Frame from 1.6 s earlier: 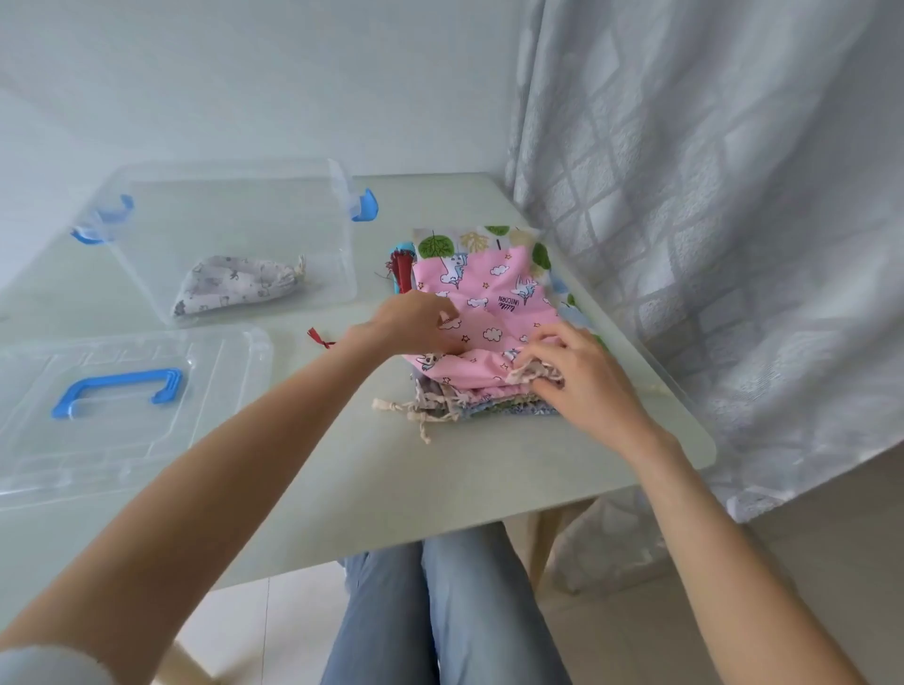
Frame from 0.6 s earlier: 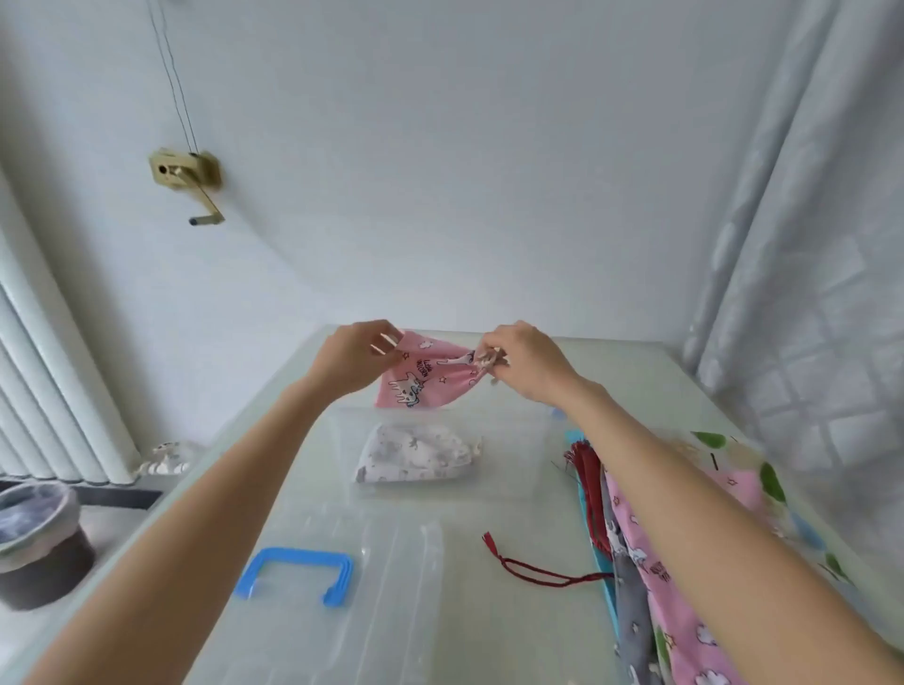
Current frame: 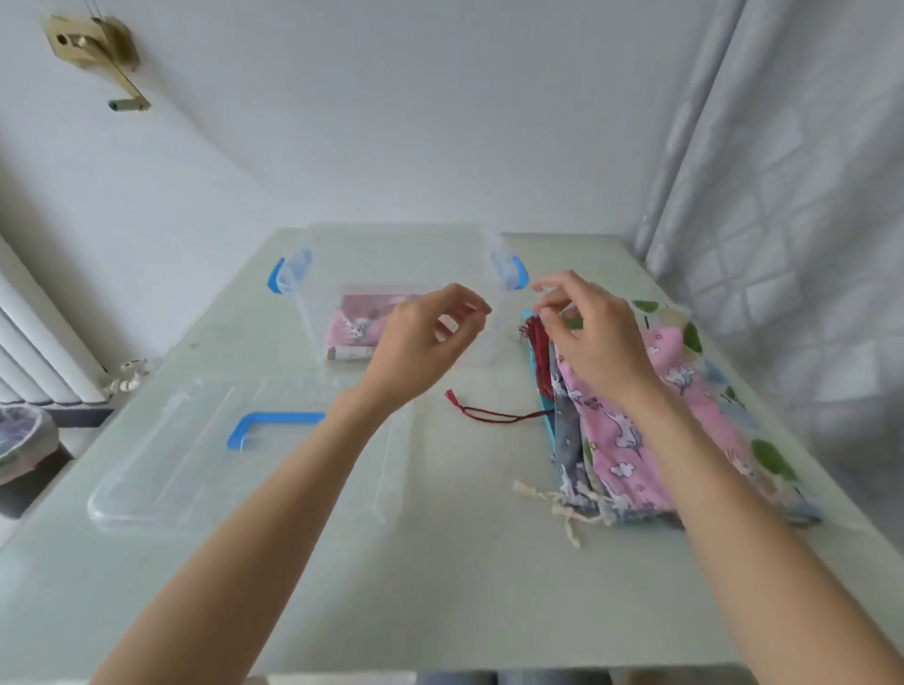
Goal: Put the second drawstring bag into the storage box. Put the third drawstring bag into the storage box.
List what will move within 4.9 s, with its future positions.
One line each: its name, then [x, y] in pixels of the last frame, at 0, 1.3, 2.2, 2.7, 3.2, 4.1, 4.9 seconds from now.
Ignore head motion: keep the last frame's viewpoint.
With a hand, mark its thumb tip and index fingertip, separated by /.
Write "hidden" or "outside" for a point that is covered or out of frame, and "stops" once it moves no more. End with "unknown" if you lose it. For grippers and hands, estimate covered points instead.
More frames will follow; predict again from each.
larger pink unicorn drawstring bag: [629, 438] [648, 401] [631, 396] [631, 392] [644, 384] [652, 391] [642, 386]
left hand: [474, 314]/[485, 314] [501, 400]/[528, 424] [570, 464]/[560, 457] [546, 441]/[558, 432] [513, 405]/[510, 403] [561, 372]/[570, 367] [559, 419]/[565, 422]
right hand: [545, 309]/[533, 289] [794, 479]/[790, 497] [635, 483]/[653, 477] [668, 464]/[659, 447] [556, 413]/[564, 417] [575, 394]/[565, 393] [595, 418]/[583, 420]

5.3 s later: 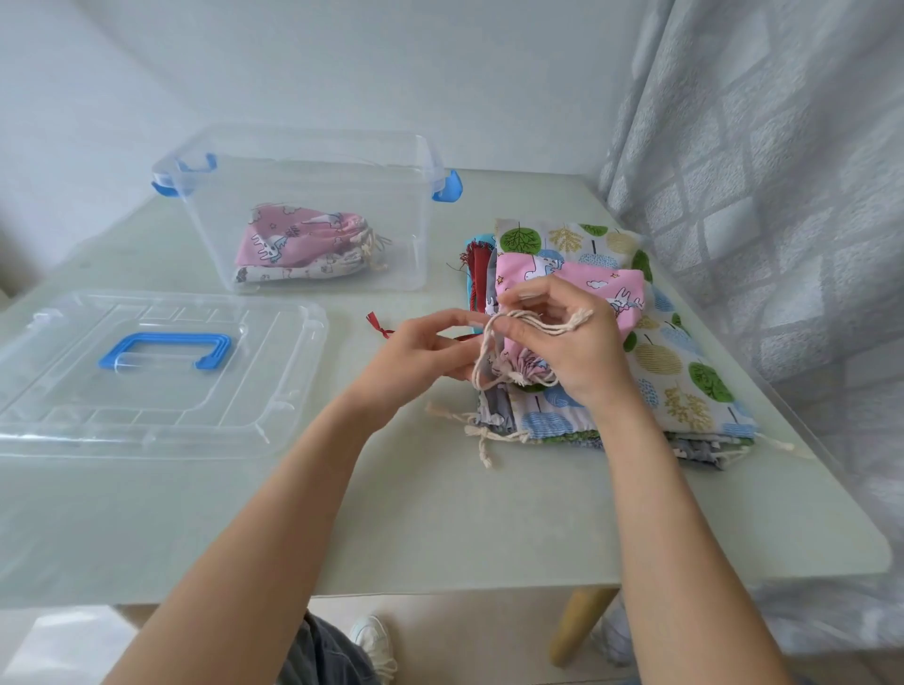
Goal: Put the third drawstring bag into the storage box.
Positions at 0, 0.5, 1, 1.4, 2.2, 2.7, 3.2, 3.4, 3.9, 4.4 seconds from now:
larger pink unicorn drawstring bag: [576, 292] [549, 299] [548, 301] [559, 295] [539, 297] [553, 295] [562, 284] [568, 288] [565, 297] [563, 299]
left hand: [488, 340]/[499, 338] [412, 278]/[430, 288] [413, 302]/[405, 317] [444, 320]/[434, 322] [443, 322]/[446, 323] [465, 326]/[465, 324] [472, 329]/[467, 335] [456, 309]/[449, 337] [458, 330]/[473, 297] [482, 360]/[491, 322]
right hand: [493, 325]/[500, 299] [562, 277]/[547, 251] [620, 263]/[583, 261] [508, 330]/[523, 340] [523, 315]/[527, 290] [538, 348]/[542, 354] [500, 284]/[490, 308] [512, 259]/[502, 277] [484, 312]/[492, 318] [465, 336]/[470, 340]

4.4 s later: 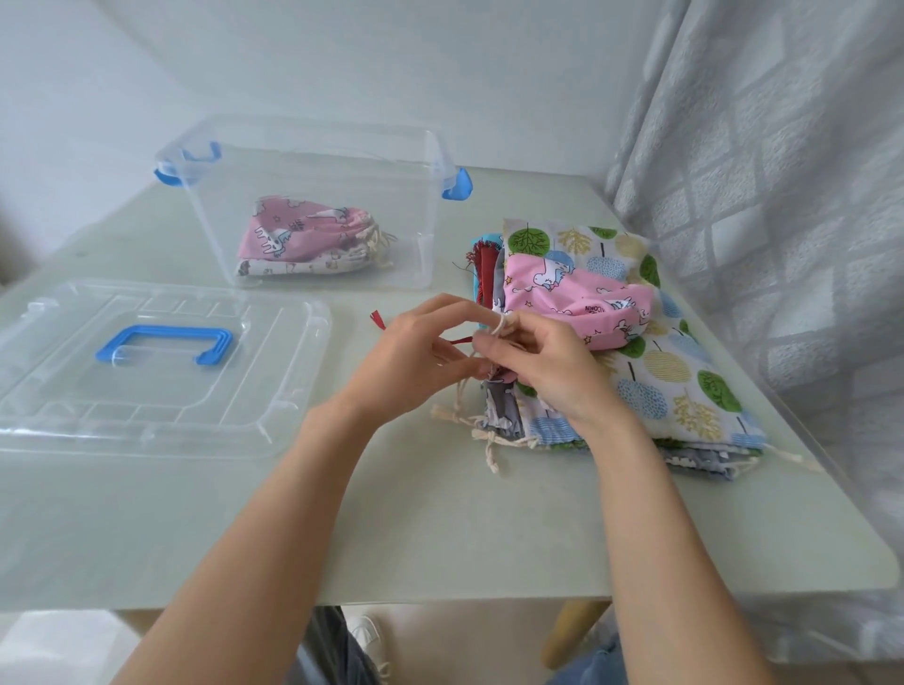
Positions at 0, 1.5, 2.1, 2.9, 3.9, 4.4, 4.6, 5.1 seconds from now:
larger pink unicorn drawstring bag: [576, 304] [584, 289] [562, 301] [577, 296] [569, 295] [565, 307] [570, 306] [562, 328]
left hand: [492, 363]/[502, 325] [500, 315]/[496, 319] [504, 311]/[505, 321] [495, 314]/[502, 301] [455, 319]/[456, 324] [494, 339]/[504, 337] [526, 304]/[537, 307] [572, 297]/[577, 260]
right hand: [474, 338]/[479, 342] [509, 292]/[504, 302] [509, 306]/[516, 296] [503, 306]/[517, 303] [526, 329]/[540, 329] [529, 381]/[555, 334] [530, 397]/[527, 351] [628, 361]/[639, 342]

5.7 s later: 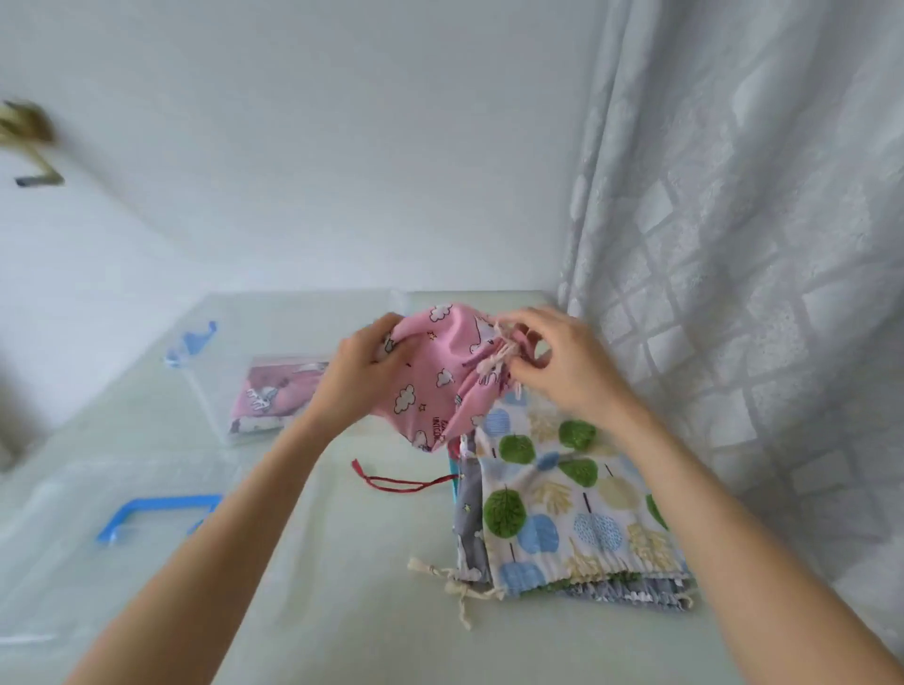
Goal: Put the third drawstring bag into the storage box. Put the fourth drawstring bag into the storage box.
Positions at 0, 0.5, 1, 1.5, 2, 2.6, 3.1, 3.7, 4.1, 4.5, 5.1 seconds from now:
larger pink unicorn drawstring bag: [444, 373] [273, 307] [259, 373] stops
tree-print drawstring bag: [572, 480] [572, 480] [572, 480] [536, 463] [511, 455] [510, 447] [490, 441] [494, 439] [495, 437] [497, 427] [460, 432]
left hand: [412, 339]/[422, 341] [227, 287]/[229, 254] [351, 372]/[352, 364] [492, 523]/[482, 455] [432, 518]/[431, 486] [370, 451]/[372, 456] [383, 411]/[393, 422] [413, 456]/[411, 460] [413, 467]/[405, 464] [382, 434]/[371, 440] [336, 401]/[352, 396]
right hand: [507, 359]/[492, 318] [326, 290]/[303, 281] [429, 381]/[384, 359] [504, 511]/[509, 459] [598, 489]/[569, 465] [621, 495]/[619, 503] [527, 393]/[521, 422] [514, 451]/[523, 453] [517, 462]/[522, 458] [554, 426]/[557, 435] [425, 408]/[431, 408]

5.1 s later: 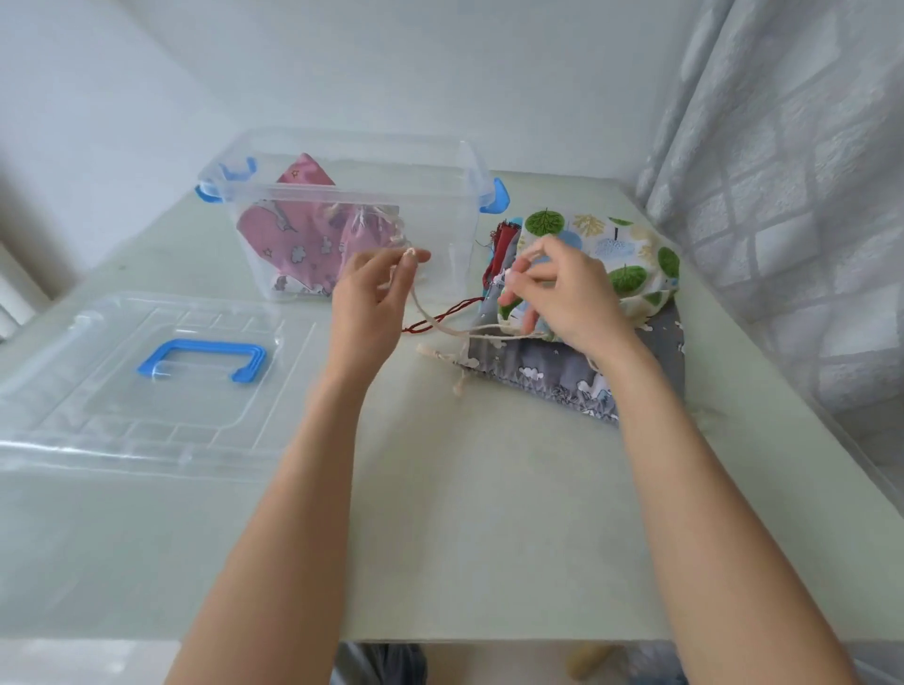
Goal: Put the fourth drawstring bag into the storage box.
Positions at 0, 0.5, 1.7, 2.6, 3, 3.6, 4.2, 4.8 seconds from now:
tree-print drawstring bag: [607, 266] [586, 271] [603, 267] [603, 258] [605, 256] [594, 264] [598, 255] [603, 270]
left hand: [408, 254]/[426, 253] [426, 259]/[439, 265] [489, 281]/[496, 304] [496, 316]/[518, 316] [519, 311]/[532, 323] [540, 352]/[550, 352] [578, 359]/[599, 359] [523, 321]/[553, 328]
right hand: [512, 273]/[518, 275] [453, 292]/[439, 306] [528, 302]/[520, 301] [538, 301]/[543, 269] [558, 276]/[563, 261] [572, 270]/[563, 269] [576, 271]/[577, 251] [626, 318]/[604, 305]

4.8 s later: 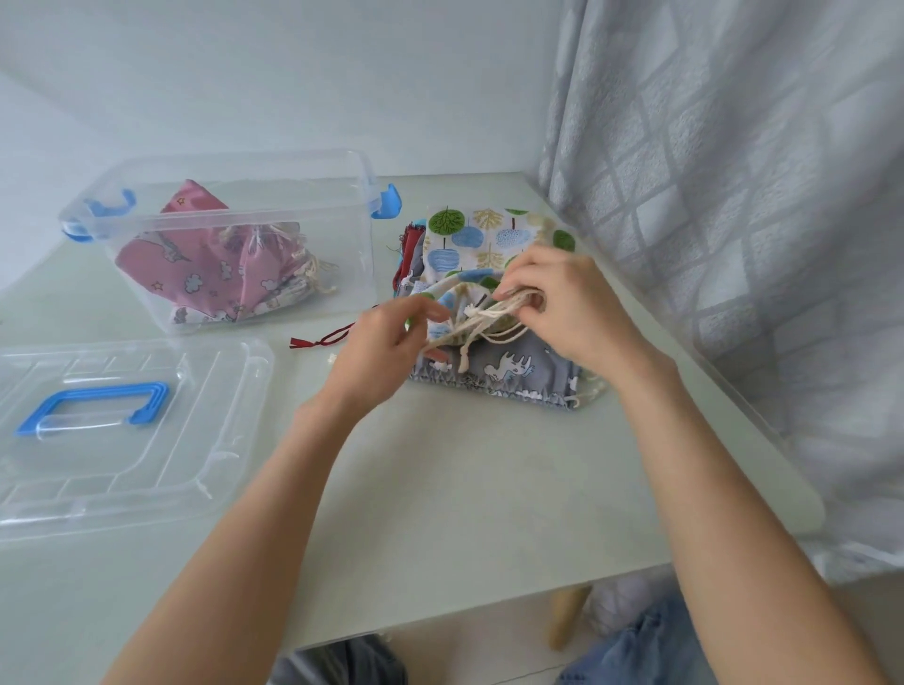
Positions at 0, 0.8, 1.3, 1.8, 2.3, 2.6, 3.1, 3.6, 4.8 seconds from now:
left hand: [422, 316]/[451, 319] [342, 270]/[350, 283] [444, 353]/[431, 341] [432, 331]/[424, 334] [426, 336]/[422, 341] [447, 340]/[436, 357] [438, 332]/[459, 287] [465, 327]/[476, 287] [478, 315]/[480, 310]
right hand: [516, 300]/[495, 291] [564, 280]/[554, 298] [510, 362]/[500, 316] [506, 315]/[505, 328] [498, 289]/[505, 317] [468, 277]/[450, 275] [458, 315]/[457, 312] [463, 298]/[460, 317] [484, 316]/[487, 305]

